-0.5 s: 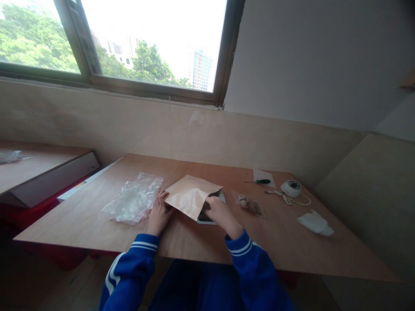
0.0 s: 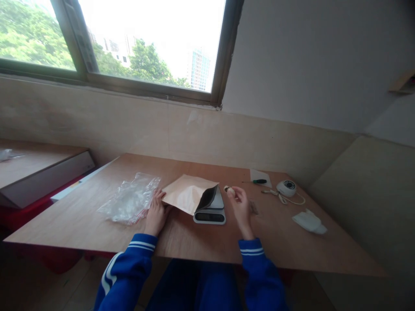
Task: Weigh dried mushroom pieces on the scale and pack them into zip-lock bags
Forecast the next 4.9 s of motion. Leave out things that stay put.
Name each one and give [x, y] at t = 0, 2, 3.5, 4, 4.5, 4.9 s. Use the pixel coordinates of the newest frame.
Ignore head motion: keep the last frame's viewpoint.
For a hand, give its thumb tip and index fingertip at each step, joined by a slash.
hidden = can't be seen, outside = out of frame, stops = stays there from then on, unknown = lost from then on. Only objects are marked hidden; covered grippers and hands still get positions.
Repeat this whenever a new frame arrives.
brown paper pouch with red label: [189, 194] [185, 192] [174, 180] [175, 180] [175, 180] [180, 183]
right hand: [230, 192]/[231, 188] [197, 198]/[192, 193] [205, 192]/[203, 188] [202, 199]/[202, 193] [205, 194]/[202, 187] [200, 183]/[192, 175]

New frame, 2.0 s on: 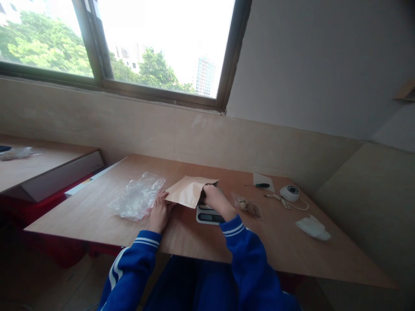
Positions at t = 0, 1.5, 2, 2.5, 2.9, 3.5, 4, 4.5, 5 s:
brown paper pouch with red label: [189, 192] [179, 180] [180, 180] [179, 180] [185, 183] [181, 181] stops
dark dried mushroom piece: hidden hidden hidden hidden [192, 202] [184, 203] [200, 193] hidden hidden
right hand: [200, 198]/[196, 193] [208, 193]/[207, 190] [205, 199]/[205, 194] [209, 195]/[206, 188] [204, 183]/[196, 175] [187, 206]/[183, 201] [199, 195]/[198, 191] [212, 195]/[209, 194] [211, 177]/[205, 173]

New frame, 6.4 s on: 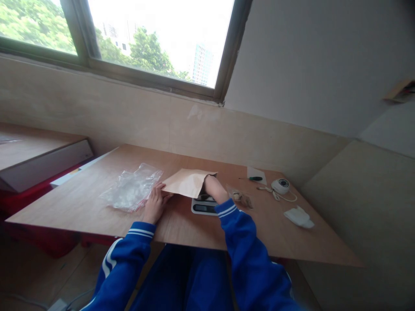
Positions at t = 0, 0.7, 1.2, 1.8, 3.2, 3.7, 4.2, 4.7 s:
brown paper pouch with red label: [187, 183] [184, 181] [179, 174] [174, 170] stops
clear zip-lock bag: hidden hidden hidden hidden hidden [134, 188] [144, 178] [230, 209]
dried mushroom slice: hidden [205, 180] [219, 173] [214, 183] stops
left hand: [171, 194]/[166, 185] [170, 194]/[165, 185] [167, 191]/[159, 186] [165, 191]/[157, 189] [162, 191]/[152, 185] [137, 199]/[133, 193] [141, 198]/[138, 200] [226, 253]/[231, 240]

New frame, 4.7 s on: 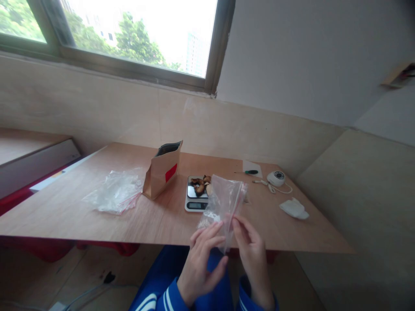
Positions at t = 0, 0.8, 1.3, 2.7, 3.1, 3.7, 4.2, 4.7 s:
clear zip-lock bag: [222, 207] [204, 214] [177, 196] [179, 212] [179, 208] [179, 207] [179, 210] [176, 210]
handful of dried mushroom pieces: [200, 186] [200, 186] [203, 186] [178, 205] [180, 207] [180, 206] [180, 209] [177, 209]
dried mushroom slice: [207, 179] [207, 179] [207, 179] [207, 179] [204, 181] [202, 183] [185, 182] [177, 201]
left hand: [218, 253]/[223, 241] [183, 220]/[187, 210] [171, 199]/[168, 190] [174, 211]/[169, 196] [163, 209]/[160, 195] [165, 208]/[161, 195] [166, 207]/[162, 195] [161, 207]/[159, 196]
right hand: [233, 222]/[227, 219] [216, 218]/[215, 221] [202, 188]/[210, 182] [181, 195]/[183, 180] [200, 183]/[202, 174] [206, 184]/[203, 178] [191, 186]/[181, 181] [188, 194]/[177, 193]

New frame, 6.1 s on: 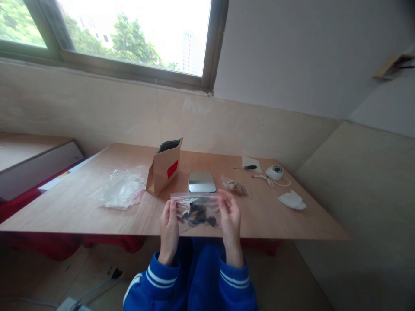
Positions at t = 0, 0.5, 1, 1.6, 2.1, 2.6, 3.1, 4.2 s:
left hand: [174, 201]/[182, 203] [185, 203]/[189, 201] [174, 201]/[178, 206] [175, 200]/[177, 201] [173, 200]/[174, 202] [172, 199]/[174, 201] [177, 201]/[179, 203] [179, 203]/[180, 201]
right hand: [221, 197]/[220, 191] [219, 198]/[215, 200] [223, 199]/[217, 199] [228, 200]/[223, 200] [224, 202]/[221, 202] [222, 200]/[219, 202] [216, 200]/[215, 199] [214, 202]/[212, 201]

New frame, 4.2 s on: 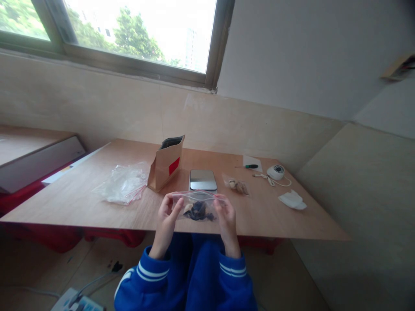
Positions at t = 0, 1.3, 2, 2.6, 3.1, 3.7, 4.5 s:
clear zip-lock bag: [198, 208] [202, 212] [201, 215] [200, 216] [201, 217] [198, 217] [198, 219]
handful of dried mushroom pieces: [198, 212] [201, 215] [201, 217] [200, 218] [201, 219] [197, 220] [197, 222]
left hand: [180, 199]/[181, 198] [190, 204]/[189, 201] [188, 205]/[187, 206] [190, 206]/[188, 205] [190, 207]/[189, 210] stops
right hand: [215, 199]/[214, 198] [217, 204]/[216, 203] [216, 204]/[216, 207] [213, 206]/[212, 205] [214, 206]/[214, 209] [209, 209]/[208, 209] [208, 209]/[207, 209]

